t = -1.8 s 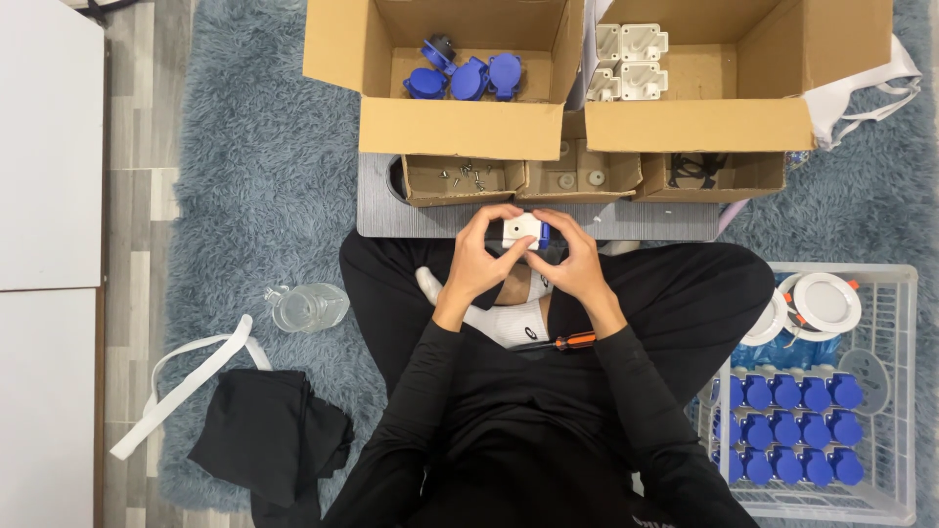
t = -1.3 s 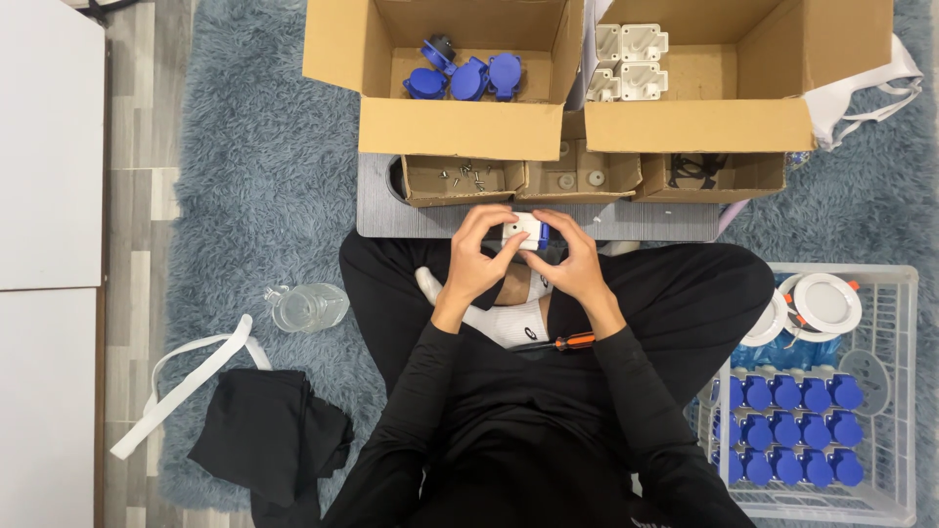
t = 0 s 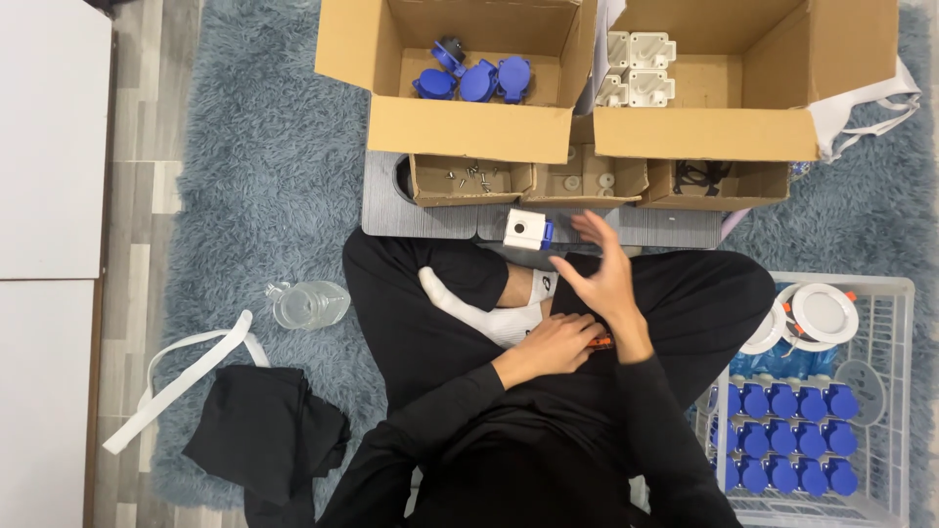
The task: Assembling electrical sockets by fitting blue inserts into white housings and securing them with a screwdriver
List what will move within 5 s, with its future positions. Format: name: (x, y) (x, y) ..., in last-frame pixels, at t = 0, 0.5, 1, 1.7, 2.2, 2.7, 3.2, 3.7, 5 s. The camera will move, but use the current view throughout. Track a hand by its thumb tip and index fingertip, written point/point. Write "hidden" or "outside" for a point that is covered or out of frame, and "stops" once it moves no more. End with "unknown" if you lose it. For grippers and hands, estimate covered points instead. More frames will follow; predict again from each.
orange-handled screwdriver: (584, 343) (576, 333) (580, 297) (637, 267) (634, 268) (631, 267) stops
left hand: (590, 351)/(598, 330) (582, 349)/(591, 326) (568, 313)/(570, 290) (542, 249)/(547, 217) (538, 250)/(543, 219) (538, 250)/(540, 218) (537, 251)/(539, 219) (532, 252)/(538, 219) (528, 252)/(535, 219)
right hand: (553, 256)/(588, 210) (585, 320)/(587, 293) (625, 299)/(616, 283) (690, 272)/(685, 264) (685, 270)/(679, 263) (680, 267)/(671, 261) (656, 281)/(666, 265) (658, 279)/(663, 261) (663, 262)/(658, 253)

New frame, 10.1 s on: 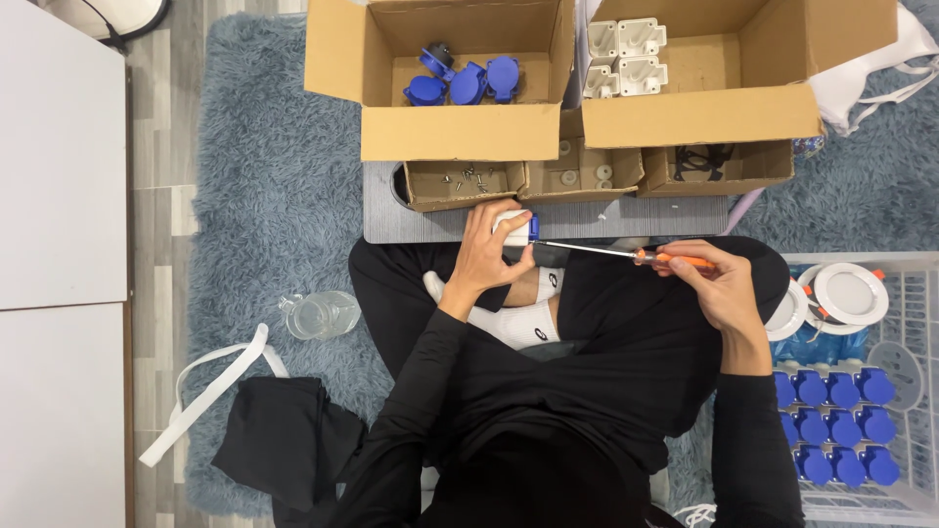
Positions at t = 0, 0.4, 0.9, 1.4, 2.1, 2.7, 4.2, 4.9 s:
left hand: (531, 245)/(532, 212) (533, 242)/(533, 210) (534, 241)/(533, 209) (541, 238)/(547, 228) (493, 201)/(496, 187) (527, 244)/(526, 206) (538, 247)/(533, 242) (536, 247)/(539, 233)
right hand: (670, 261)/(667, 250) (661, 265)/(657, 248) (674, 258)/(671, 247) (680, 257)/(677, 246) (683, 258)/(679, 245) (695, 255)/(685, 242) (685, 259)/(674, 250) (662, 271)/(665, 255)

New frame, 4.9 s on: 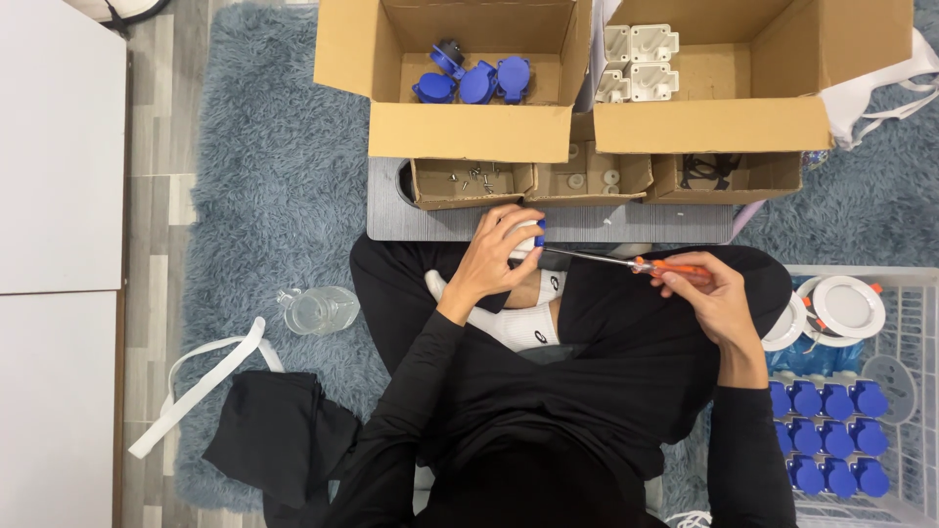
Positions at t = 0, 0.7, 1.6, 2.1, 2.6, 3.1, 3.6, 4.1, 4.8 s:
right hand: (665, 275)/(668, 259) (661, 273)/(668, 252) (670, 260)/(670, 249) (670, 260)/(673, 242) (670, 260)/(678, 241) (670, 265)/(675, 243) (662, 273)/(669, 248) (665, 268)/(665, 247) (676, 257)/(670, 258)

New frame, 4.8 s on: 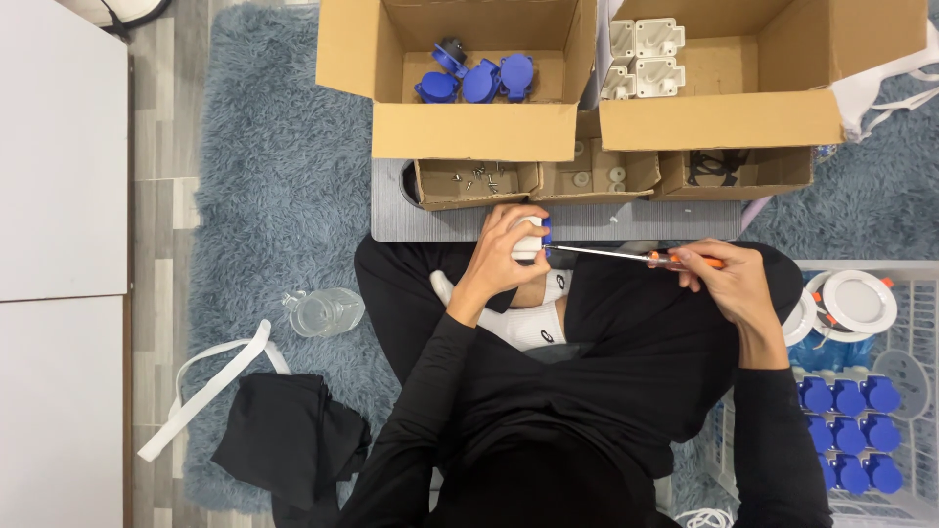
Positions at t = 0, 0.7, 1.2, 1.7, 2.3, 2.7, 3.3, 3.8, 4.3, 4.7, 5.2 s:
orange-handled screwdriver: (648, 258) (651, 251) (652, 254) (658, 253) (650, 253) (649, 235) (653, 246) (646, 257) stops
left hand: (542, 255)/(545, 236) (542, 248)/(544, 229) (546, 245)/(546, 228) (547, 239)/(555, 228) (490, 191)/(490, 191) (548, 244)/(541, 204) (545, 243)/(550, 209) (550, 252)/(544, 241) stops
right hand: (681, 254)/(675, 255) (679, 267)/(682, 247) (692, 253)/(683, 250) (702, 253)/(691, 246) (692, 263)/(683, 247) (693, 253)/(688, 232) (710, 252)/(699, 241) (707, 253)/(695, 245) (697, 255)/(687, 246) (684, 257)/(674, 248) (682, 251)/(668, 248)

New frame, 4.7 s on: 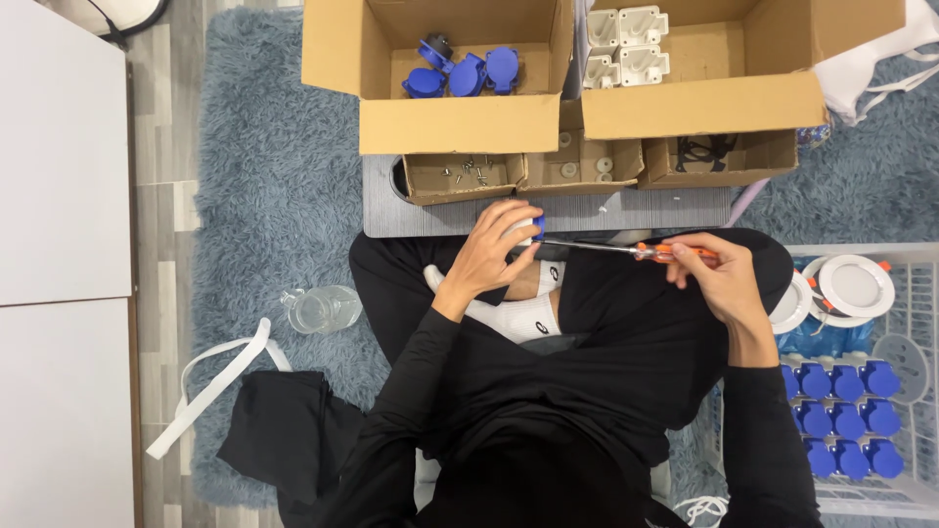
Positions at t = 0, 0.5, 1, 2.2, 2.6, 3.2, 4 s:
right hand: (678, 246)/(668, 239) (675, 240)/(662, 238) (673, 239)/(661, 234) (669, 250)/(664, 245) (654, 258)/(661, 235) (667, 256)/(672, 239) (670, 247)/(667, 233)

